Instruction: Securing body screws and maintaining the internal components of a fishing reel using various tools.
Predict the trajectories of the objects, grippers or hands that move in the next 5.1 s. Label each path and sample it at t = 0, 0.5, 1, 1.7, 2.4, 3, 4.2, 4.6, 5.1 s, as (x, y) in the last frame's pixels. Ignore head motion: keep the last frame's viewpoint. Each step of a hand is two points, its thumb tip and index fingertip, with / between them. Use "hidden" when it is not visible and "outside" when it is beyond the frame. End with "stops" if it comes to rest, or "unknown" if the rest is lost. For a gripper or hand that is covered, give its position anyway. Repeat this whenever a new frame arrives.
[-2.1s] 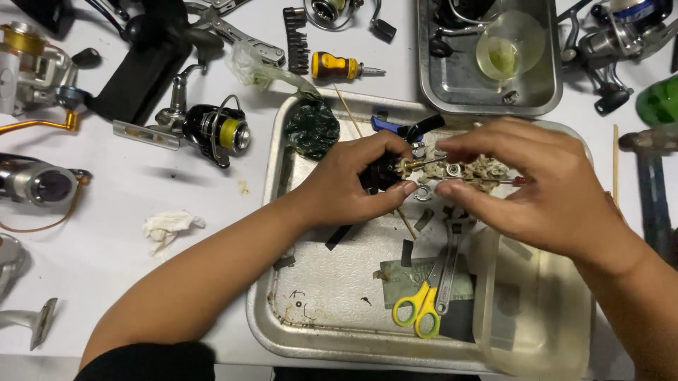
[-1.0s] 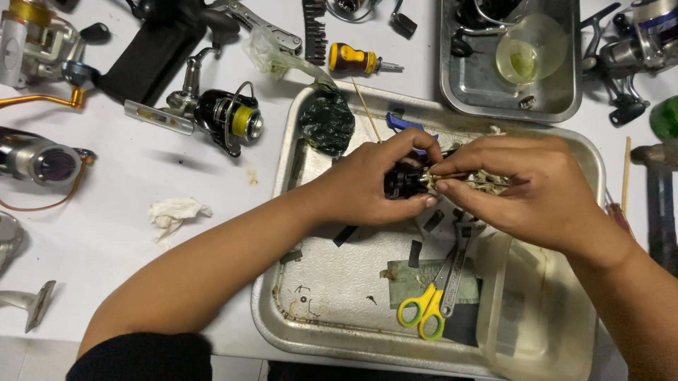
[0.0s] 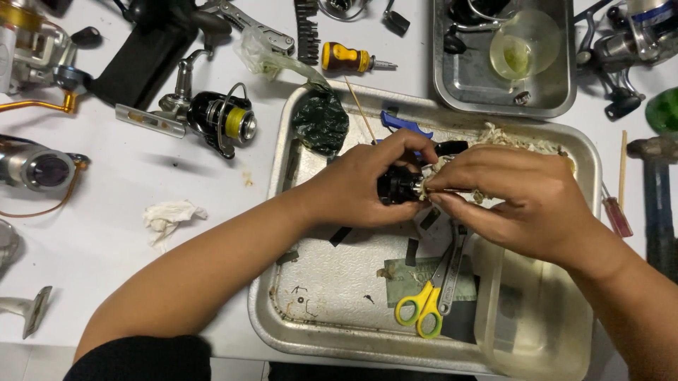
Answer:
black fishing reel body with shaft: (398, 186) (398, 189) (399, 188) (397, 185) (400, 187) (403, 187) (393, 168) (393, 165) (389, 161)
left hand: (420, 214)/(433, 164) (418, 215)/(434, 165) (418, 214)/(432, 163) (414, 211)/(426, 160) (412, 208)/(426, 158) (417, 204)/(424, 152) (415, 188)/(415, 139) (419, 182)/(413, 137) (417, 176)/(412, 135)
right hand: (432, 205)/(429, 187) (428, 209)/(427, 192) (423, 200)/(424, 187) (416, 192)/(419, 186) (419, 188)/(425, 186) (419, 191)/(421, 182) (441, 172)/(437, 158) (469, 166)/(453, 158) (519, 153)/(515, 151)

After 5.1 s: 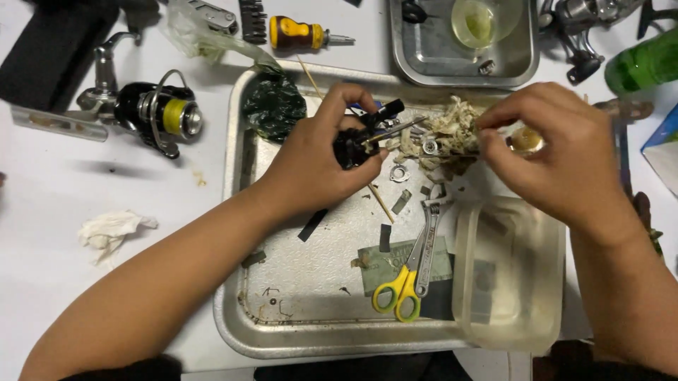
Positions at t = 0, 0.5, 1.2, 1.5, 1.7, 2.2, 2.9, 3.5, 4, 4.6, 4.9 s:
black fishing reel body with shaft: (352, 147) (351, 146) (351, 145) (352, 148) (356, 154) (367, 168) (359, 159) (360, 163) stops
small silver ball bearing: (430, 147) hidden hidden hidden (469, 165) (477, 160) (493, 161) (489, 157) (452, 152) (427, 158) (401, 163)
left hand: (383, 161)/(374, 117) (382, 160)/(371, 116) (380, 160)/(372, 115) (382, 164)/(373, 117) (384, 172)/(377, 124) (387, 185)/(387, 136) (385, 179)/(381, 131) (386, 180)/(383, 131) (389, 185)/(386, 137) stops
right hand: (487, 127)/(483, 125) (429, 154)/(430, 139) (430, 156)/(428, 146) (446, 161)/(446, 154) (475, 175)/(478, 170) (493, 168)/(488, 147) (477, 186)/(492, 153) (476, 174)/(472, 134) (440, 178)/(436, 135) (418, 179)/(414, 139) (401, 182)/(399, 145)

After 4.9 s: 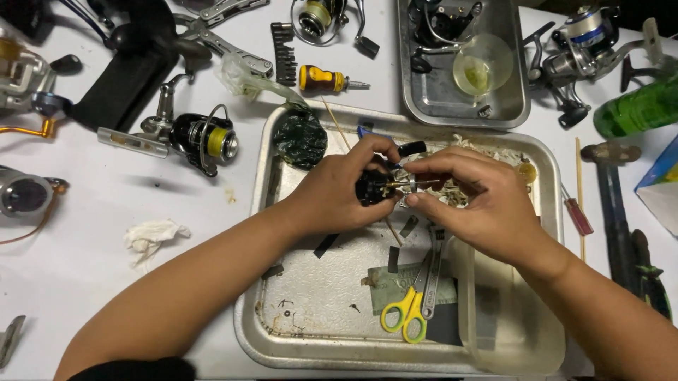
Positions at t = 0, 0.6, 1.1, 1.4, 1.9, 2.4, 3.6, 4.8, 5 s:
small silver ball bearing: (409, 183) (397, 183) (393, 185) (391, 185) (391, 185) (389, 186) (386, 190) (383, 189) hidden
left hand: (394, 207)/(395, 163) (401, 207)/(393, 162) (400, 209)/(395, 161) (398, 208)/(395, 160) (399, 207)/(395, 159) (394, 206)/(393, 157) (390, 211)/(394, 162) (392, 207)/(393, 158) (400, 196)/(388, 147)
right hand: (409, 200)/(408, 169) (398, 201)/(396, 171) (394, 205)/(394, 172) (398, 201)/(397, 174) (395, 202)/(395, 177) (392, 198)/(392, 177) (393, 197)/(392, 185) (387, 198)/(388, 185) (401, 196)/(400, 160)

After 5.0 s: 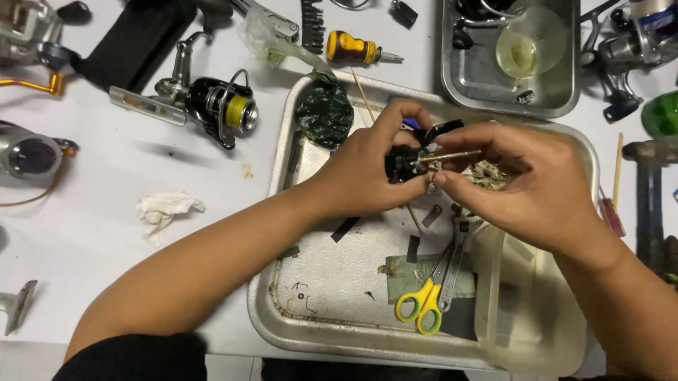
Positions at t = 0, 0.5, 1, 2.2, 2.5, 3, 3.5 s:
black fishing reel body with shaft: (404, 163) (397, 132) (411, 132) (420, 172) (427, 176) (428, 159) (423, 165)
dirty crumpled rag: (485, 171) (485, 171) (471, 160) (476, 164) (483, 161) (509, 160) (500, 154)
left hand: (436, 185)/(428, 129) (432, 143)/(415, 102) (435, 167)/(417, 99) (429, 205)/(432, 145) (434, 206)/(436, 152) (435, 186)/(428, 138) (432, 195)/(431, 141)
right hand: (438, 184)/(442, 145) (516, 148)/(512, 131) (509, 172)/(489, 133) (498, 158)/(494, 159) (511, 164)/(495, 143) (527, 167)/(523, 150) (530, 155)/(534, 144)

